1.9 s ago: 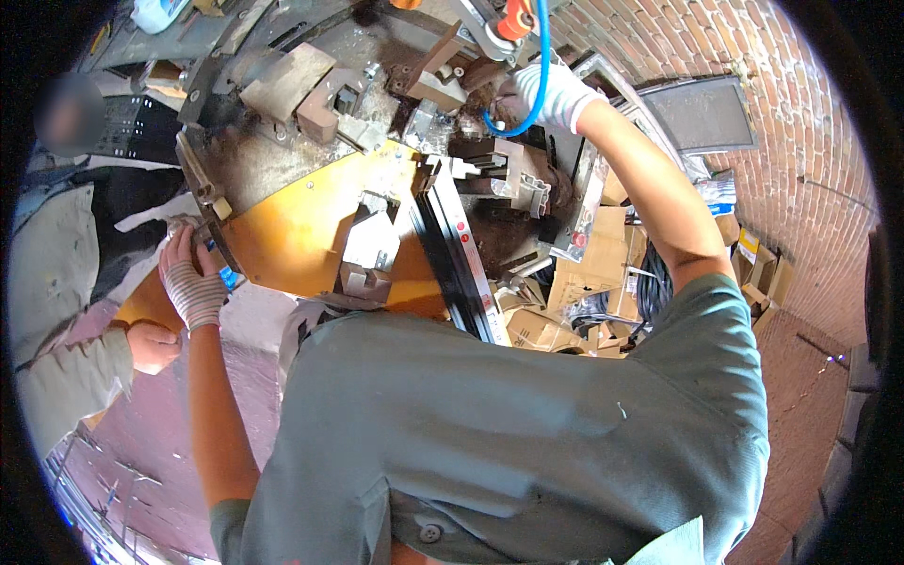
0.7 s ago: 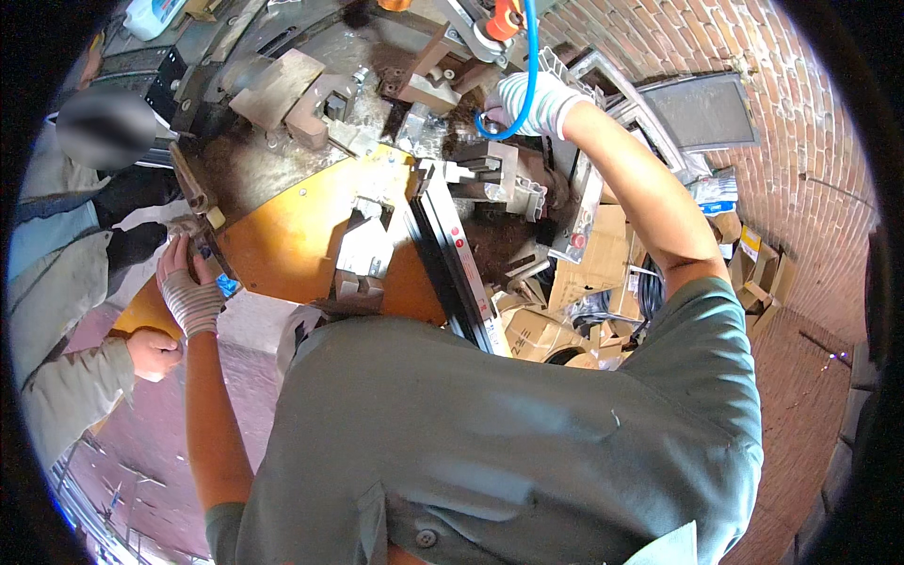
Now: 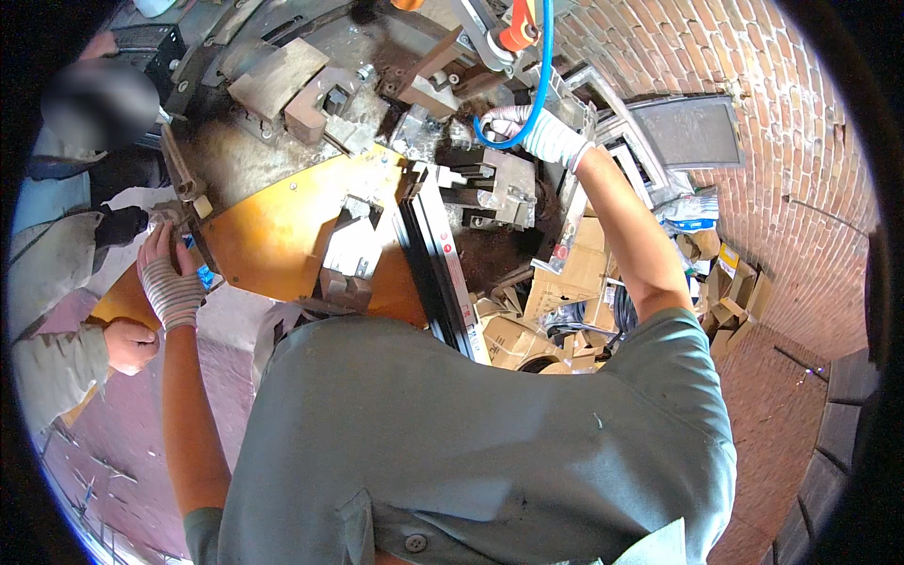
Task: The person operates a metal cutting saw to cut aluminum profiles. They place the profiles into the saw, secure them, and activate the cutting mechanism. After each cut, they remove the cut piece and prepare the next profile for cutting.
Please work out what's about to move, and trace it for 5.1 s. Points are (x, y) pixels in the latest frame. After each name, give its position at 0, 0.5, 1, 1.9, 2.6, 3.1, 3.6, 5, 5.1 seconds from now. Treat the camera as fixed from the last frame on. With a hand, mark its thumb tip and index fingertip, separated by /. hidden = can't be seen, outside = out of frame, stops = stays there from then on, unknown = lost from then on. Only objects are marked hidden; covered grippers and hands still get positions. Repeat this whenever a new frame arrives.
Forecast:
left hand: (177, 243)/(169, 219) (176, 245)/(167, 221) (176, 244)/(167, 221) (177, 243)/(168, 219) (177, 241)/(168, 218) (177, 241)/(168, 219) (175, 244)/(166, 223) (194, 238)/(178, 218) (196, 235)/(180, 219)
right hand: (489, 128)/(484, 125) (494, 130)/(479, 120) (493, 126)/(476, 118) (493, 130)/(488, 119) (479, 127)/(481, 123) (477, 110)/(482, 116) (474, 122)/(466, 134) (497, 128)/(523, 140) (505, 125)/(533, 134)

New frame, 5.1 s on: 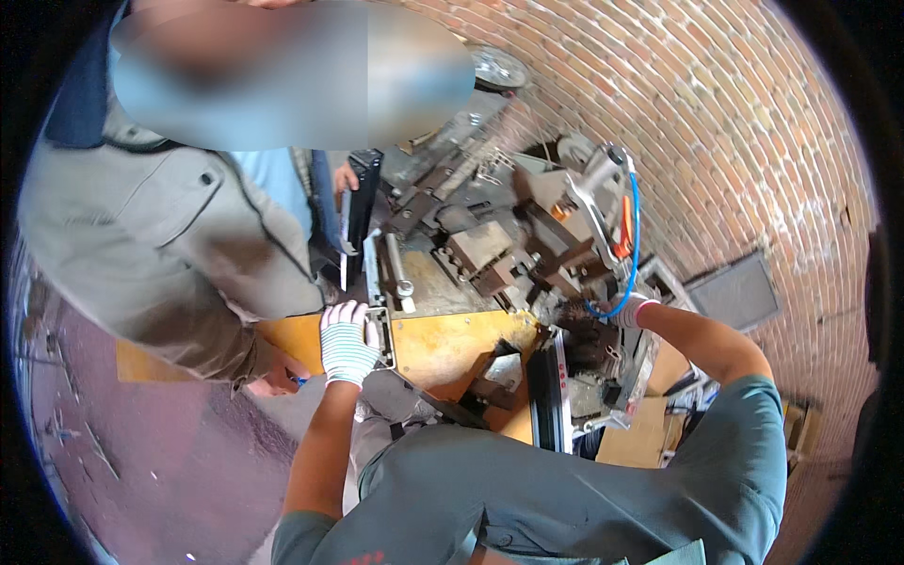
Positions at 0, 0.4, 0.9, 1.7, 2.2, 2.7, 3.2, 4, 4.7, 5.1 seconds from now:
black aluminum profile with white printed film: (552, 410) (552, 410) (552, 410) (552, 410) (552, 410) (556, 466) (547, 444) (547, 441) (554, 435) (554, 435)
metal hex key: hidden hidden (618, 268) (585, 446) (526, 501) (559, 502) (571, 456) (560, 446) (623, 390) (603, 394)
left hand: (370, 326)/(363, 307) (368, 325)/(362, 306) (368, 322)/(361, 300) (383, 323)/(370, 298) (375, 317)/(365, 289) (368, 319)/(361, 291) (358, 319)/(354, 294) (353, 320)/(352, 295) (352, 322)/(353, 297) (362, 330)/(361, 306)
right hand: (597, 308)/(615, 315) (590, 306)/(609, 315) (615, 276)/(620, 279) (574, 450)/(569, 456) (516, 508)/(518, 512) (548, 492)/(554, 503) (538, 461)/(559, 452) (532, 466)/(556, 442) (619, 401)/(625, 393) (603, 409)/(606, 396)

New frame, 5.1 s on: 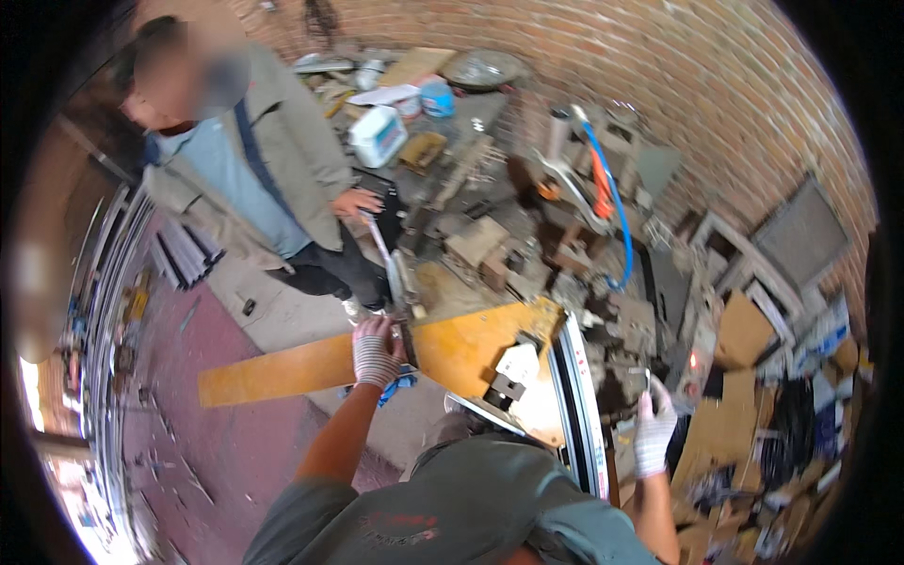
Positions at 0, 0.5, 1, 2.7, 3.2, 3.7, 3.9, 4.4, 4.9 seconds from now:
black aluminum profile with white printed film: (583, 424) (583, 424) (583, 424) (597, 409) (596, 400) (590, 423) (586, 435) (602, 458) (601, 443)
metal hex key: (644, 376) (466, 416) (309, 364) hidden hidden (338, 349) stops
left hand: (396, 342)/(392, 321) (447, 378)/(450, 355) (323, 378)/(321, 362) unknown
right hand: (643, 393)/(648, 378) (483, 408)/(483, 392) (443, 411)/(440, 398) (581, 368)/(608, 329) (582, 370)/(602, 328) (579, 370)/(602, 330) (572, 366)/(598, 330) (565, 359)/(587, 326) (557, 337)/(580, 304)

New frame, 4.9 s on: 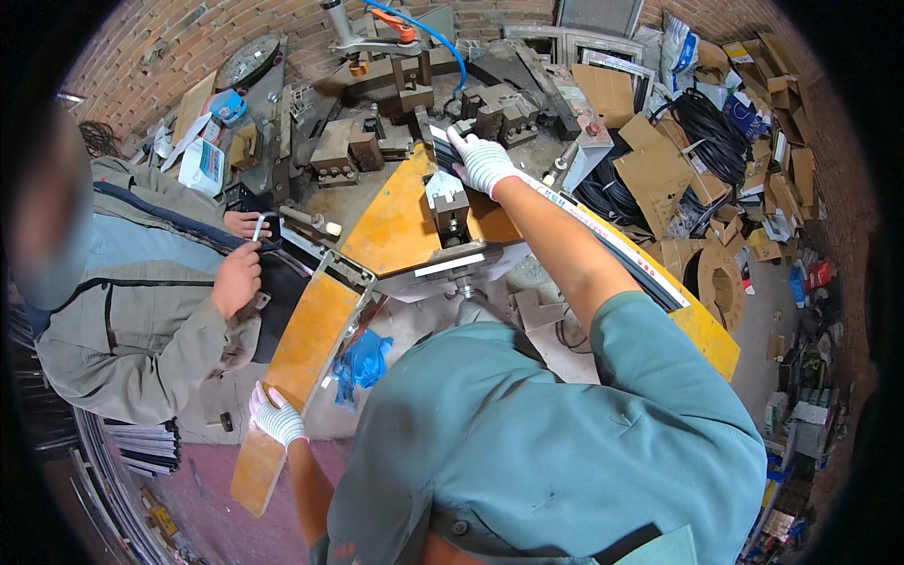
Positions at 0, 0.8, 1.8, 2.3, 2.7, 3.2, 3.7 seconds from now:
black aluminum profile with white printed film: (568, 215) (572, 216) (570, 207) (452, 277) (346, 285) (356, 265) (369, 231)
left hand: (270, 391)/(258, 385) (268, 390)/(256, 388) (553, 228)/(562, 182) (451, 320)/(425, 284) (344, 349)/(316, 334) (354, 293)/(330, 272) (357, 272)/(331, 247)
right hand: (456, 167)/(451, 131) (476, 177)/(467, 143) (656, 276)/(662, 236) (490, 286)/(457, 251) (453, 286)/(438, 253) (511, 275)/(511, 245) (535, 235)/(535, 217)

